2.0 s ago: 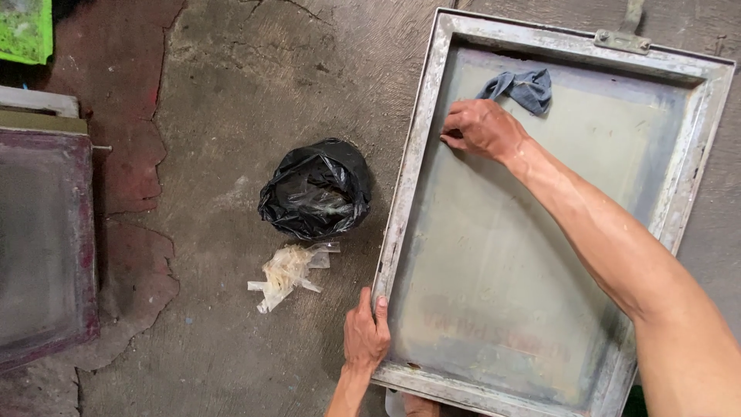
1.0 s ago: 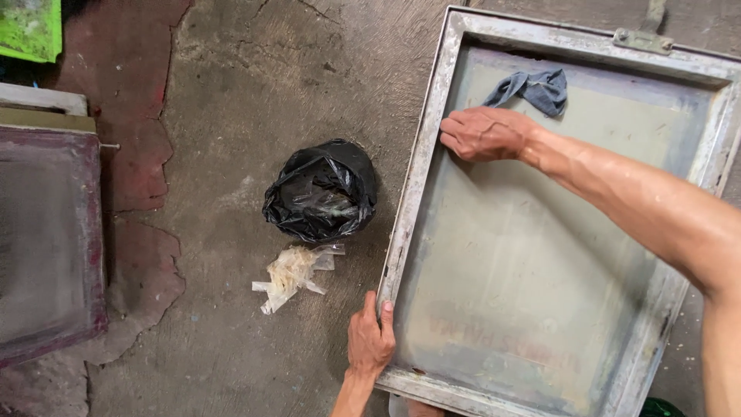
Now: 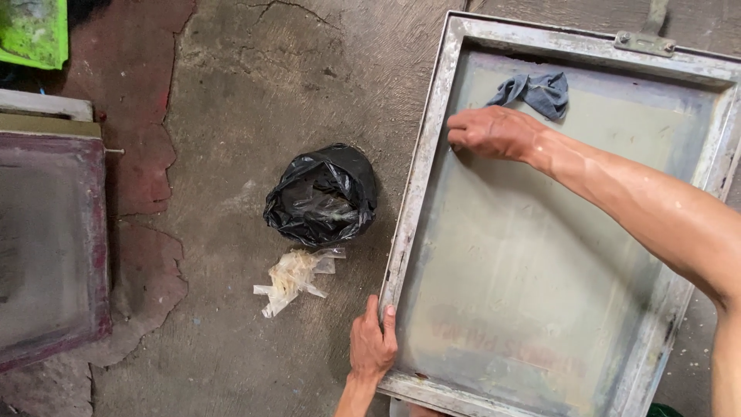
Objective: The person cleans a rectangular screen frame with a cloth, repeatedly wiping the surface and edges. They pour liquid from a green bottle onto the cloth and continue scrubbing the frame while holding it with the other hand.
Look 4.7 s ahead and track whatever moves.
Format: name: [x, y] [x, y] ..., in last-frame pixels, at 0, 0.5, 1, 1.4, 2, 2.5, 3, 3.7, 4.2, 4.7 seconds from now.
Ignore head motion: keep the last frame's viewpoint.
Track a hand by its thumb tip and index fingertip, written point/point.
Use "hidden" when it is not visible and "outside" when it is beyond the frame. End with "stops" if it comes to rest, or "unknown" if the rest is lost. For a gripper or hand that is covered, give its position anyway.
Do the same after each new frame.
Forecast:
small scrap of clear tape: hidden hidden hidden hidden hidden hidden [450, 130] [411, 219] [376, 301] [268, 290]
left hand: [390, 308]/[389, 312] [389, 309]/[386, 312] [387, 309]/[387, 311] [390, 308]/[388, 311] [389, 306]/[389, 307] [385, 304]/[386, 306] [388, 303]/[386, 306] [391, 310]/[389, 311] [378, 313]/[378, 304] [279, 294]/[283, 290]

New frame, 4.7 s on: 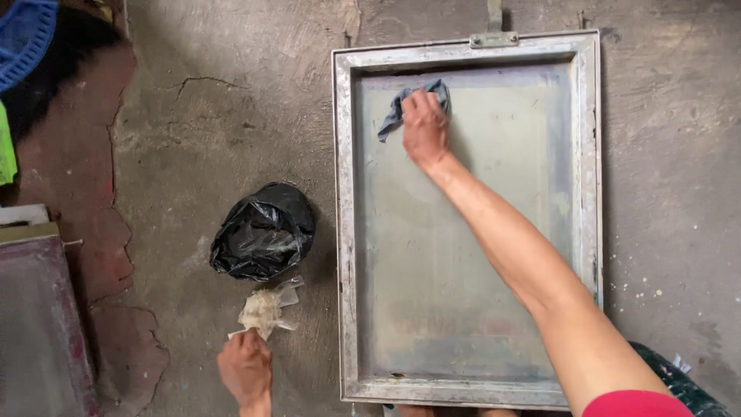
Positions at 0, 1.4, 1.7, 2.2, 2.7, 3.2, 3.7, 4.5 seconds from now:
blue-grey cloth: [417, 102] [404, 146] [413, 141] stops
left hand: [250, 337]/[254, 332] [350, 283]/[343, 276] stops
right hand: [416, 112]/[407, 120] [394, 126]/[415, 136] [387, 89]/[373, 94] [387, 93]/[379, 100] [385, 100]/[371, 90] [386, 95]/[381, 99] [378, 114]/[381, 117] [379, 121]/[390, 127]

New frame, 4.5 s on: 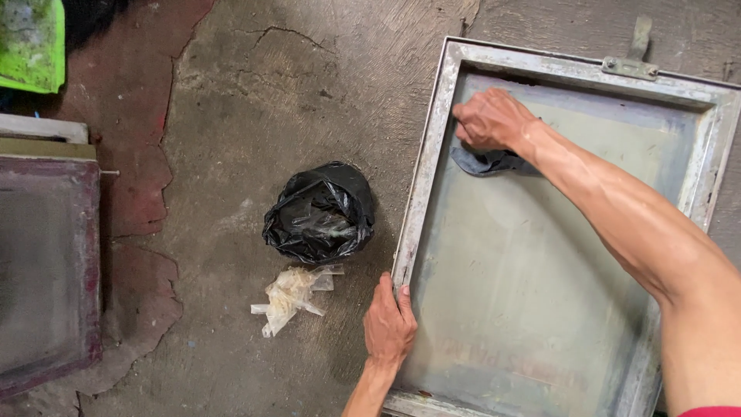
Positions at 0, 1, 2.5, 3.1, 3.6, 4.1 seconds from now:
blue-grey cloth: [492, 161] [492, 161] [498, 115] [477, 220] [475, 216] [481, 244]
green plastic bottle with red cap: hidden hidden hidden outside outside [667, 382]
left hand: [404, 288]/[391, 275] [410, 314]/[412, 312] [398, 305]/[394, 301] [477, 259]/[485, 236] [473, 225]/[453, 210] [486, 219]/[477, 223]
right hand: [465, 121]/[478, 130] [413, 314]/[430, 314] [477, 138]/[471, 130] outside/[523, 405] unknown

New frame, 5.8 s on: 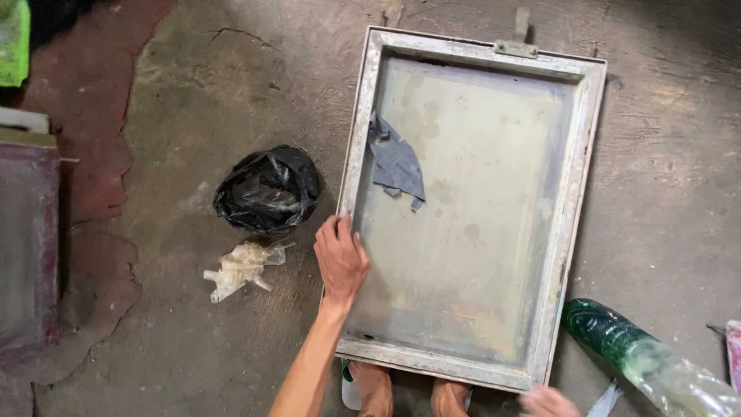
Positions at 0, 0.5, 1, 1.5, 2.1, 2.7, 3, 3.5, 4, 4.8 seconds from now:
blue-grey cloth: [395, 162] [375, 150] [388, 134] [382, 137] [382, 134] [385, 118] [384, 126] [383, 108] [388, 128] [406, 119]
left hand: [354, 235]/[350, 220] [336, 242]/[330, 233] [337, 244]/[334, 235] [333, 243]/[332, 235] [335, 246]/[333, 237] [334, 244]/[330, 235] [334, 245]/[330, 237] [337, 246]/[334, 235] [336, 242]/[332, 230] [337, 248]/[334, 239]
right hand: [523, 414]/[520, 402] [379, 153]/[376, 157] [395, 118]/[390, 118] [386, 140]/[385, 145] [389, 139]/[378, 144] [384, 120]/[385, 129] [384, 129]/[384, 135] [392, 110]/[381, 108] [395, 142]/[387, 138] [402, 96]/[388, 91]

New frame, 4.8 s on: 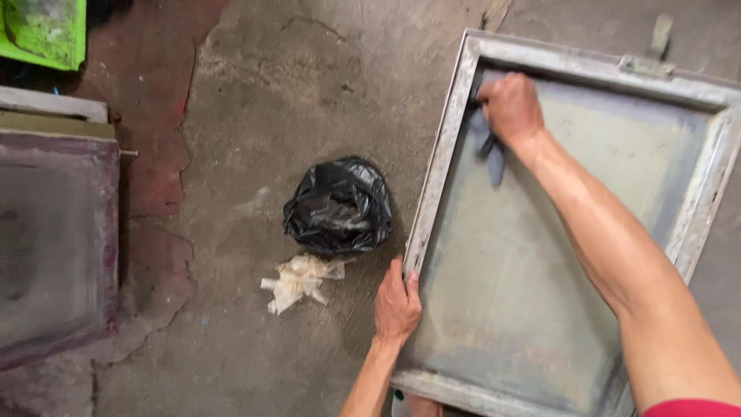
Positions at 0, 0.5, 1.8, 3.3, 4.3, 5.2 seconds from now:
blue-grey cloth: [490, 127] [473, 126] [474, 133] [465, 142] [469, 145] [489, 114]
right hand: [491, 102]/[475, 95] [483, 140]/[465, 139] [497, 107]/[481, 107] [472, 170]/[463, 174] [481, 161]/[467, 164] [483, 128]/[476, 124]

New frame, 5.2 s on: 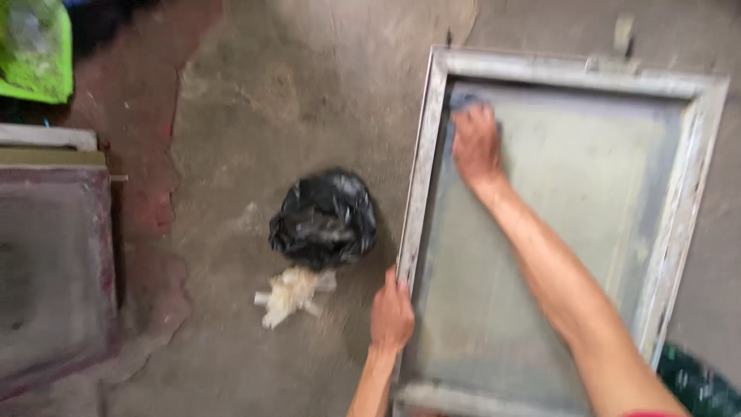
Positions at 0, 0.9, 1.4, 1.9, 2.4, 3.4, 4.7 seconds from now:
blue-grey cloth: [465, 114] [466, 109] [462, 145] [475, 99] [469, 159] [466, 119] [480, 117]
left hand: [402, 282]/[401, 268] [401, 284]/[405, 271] [405, 286]/[407, 273] [416, 260]/[417, 264] [413, 130]/[411, 133] [417, 135]/[413, 135] [420, 132]/[419, 135]
right hand: [462, 128]/[454, 125] [440, 118]/[441, 111] [438, 172]/[442, 173] [453, 102]/[455, 102] [455, 190]/[455, 189] [477, 130]/[476, 125] [434, 146]/[444, 138]

